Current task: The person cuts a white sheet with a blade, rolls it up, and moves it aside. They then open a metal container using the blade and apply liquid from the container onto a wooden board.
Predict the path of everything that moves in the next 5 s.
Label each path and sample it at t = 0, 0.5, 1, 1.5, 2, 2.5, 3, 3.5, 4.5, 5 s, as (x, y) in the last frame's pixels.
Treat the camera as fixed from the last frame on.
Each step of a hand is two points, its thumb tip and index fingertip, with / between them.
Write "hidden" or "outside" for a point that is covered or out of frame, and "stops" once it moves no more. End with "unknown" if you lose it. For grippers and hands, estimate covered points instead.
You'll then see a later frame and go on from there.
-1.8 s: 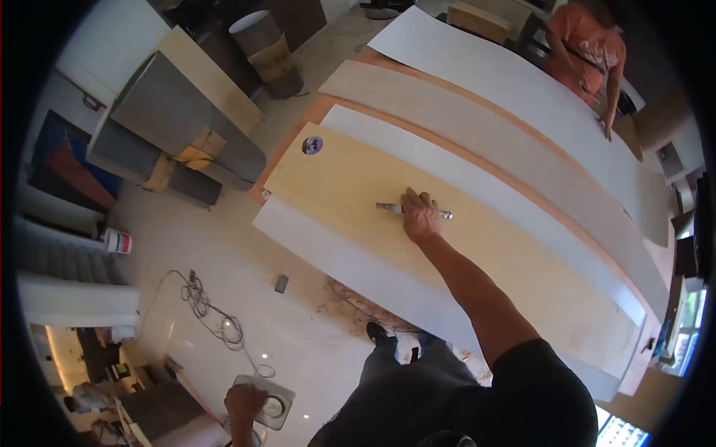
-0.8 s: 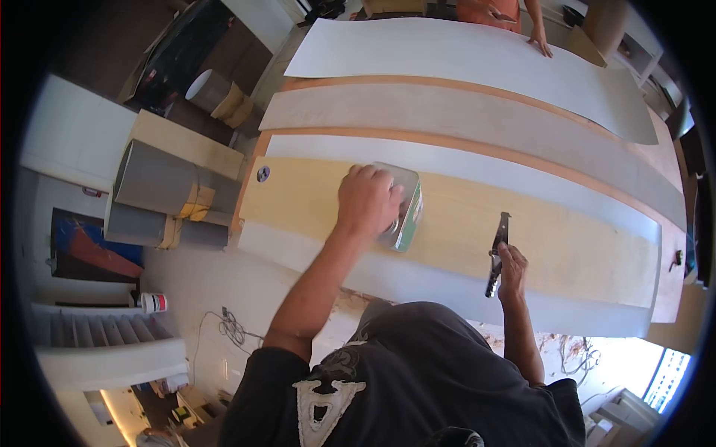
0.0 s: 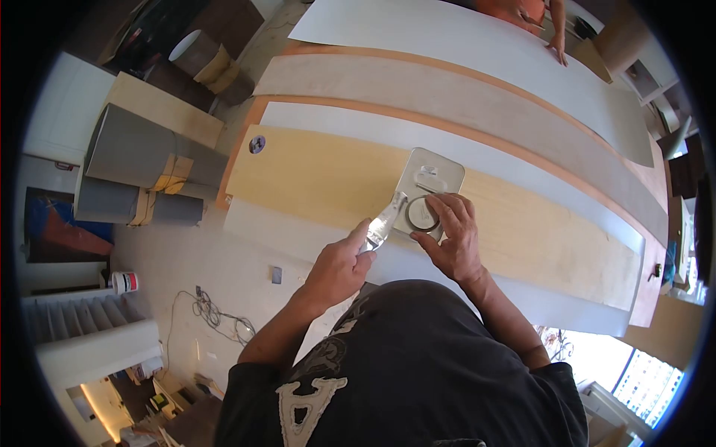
green and silver metal can: (428, 193) (428, 193) (428, 193) (428, 193) (428, 193) (428, 193) (428, 193) (428, 193) (428, 193) (422, 207)
metal cutter blade: (379, 228) (377, 241) (378, 244) (377, 252) (391, 219) (396, 210) (398, 214) (346, 244) (427, 136) (465, 146)
left hand: (371, 254)/(365, 220) (374, 260)/(367, 224) (374, 270)/(365, 238) (375, 272)/(370, 255) (372, 284)/(367, 289) (376, 281)/(375, 277) (378, 276)/(374, 276) (366, 264)/(356, 220) (463, 146)/(450, 140) (496, 154)/(478, 150)
right hand: (421, 234)/(431, 199) (420, 232)/(426, 198) (418, 231)/(421, 199) (362, 295)/(357, 242) (339, 271)/(367, 257) (350, 261)/(374, 254) (344, 257)/(370, 254) (339, 200)/(354, 227) (419, 238)/(460, 166) (460, 163)/(456, 155)

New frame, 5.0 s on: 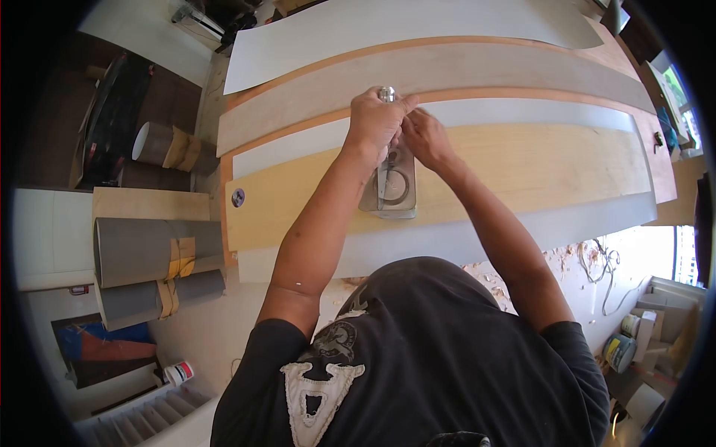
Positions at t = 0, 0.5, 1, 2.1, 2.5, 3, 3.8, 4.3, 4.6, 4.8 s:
green and silver metal can: (392, 181) (403, 194) (391, 176) (386, 169) (386, 169) (386, 169) (379, 171) stops
metal cutter blade: (386, 106) (373, 142) (313, 193) (330, 222) (365, 250) (363, 235) (356, 222) stops
left hand: (417, 98)/(401, 103) (408, 139)/(389, 142) (337, 168)/(325, 178) (265, 189)/(287, 189) (346, 272)/(350, 262) (351, 260)/(355, 241) (356, 245)/(351, 241) (359, 243)/(350, 239) stops
right hand: (400, 125)/(395, 120) (394, 131)/(392, 131) (395, 126)/(399, 132) (368, 254)/(364, 222) (372, 239)/(382, 242) (376, 210)/(383, 205) (381, 177)/(365, 175) stops

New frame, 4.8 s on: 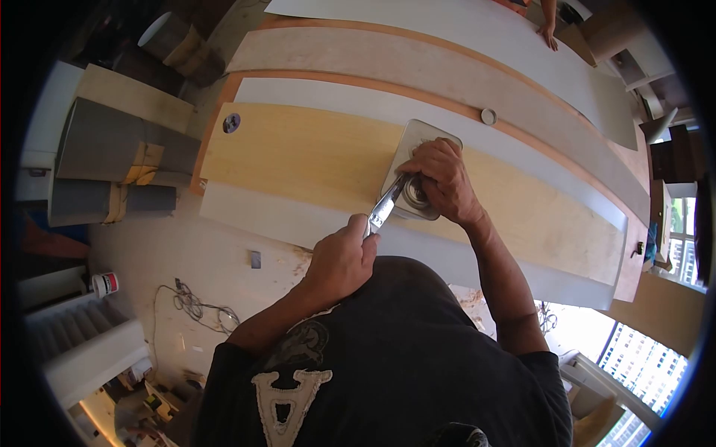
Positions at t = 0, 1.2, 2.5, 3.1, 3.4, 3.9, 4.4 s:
green and silver metal can: (420, 170) (426, 167) (402, 165) (451, 98) (486, 60) (520, 75) (519, 69)
metal cutter blade: (381, 210) (335, 190) (331, 136) stops
left hand: (374, 238)/(363, 229) (351, 207)/(345, 213) (331, 143)/(324, 138) stops
right hand: (425, 180)/(412, 171) (441, 167)/(463, 132) (415, 155)/(419, 145) (475, 71)/(486, 70) (504, 44)/(511, 48) (549, 64)/(555, 67) (510, 184)/(520, 175)

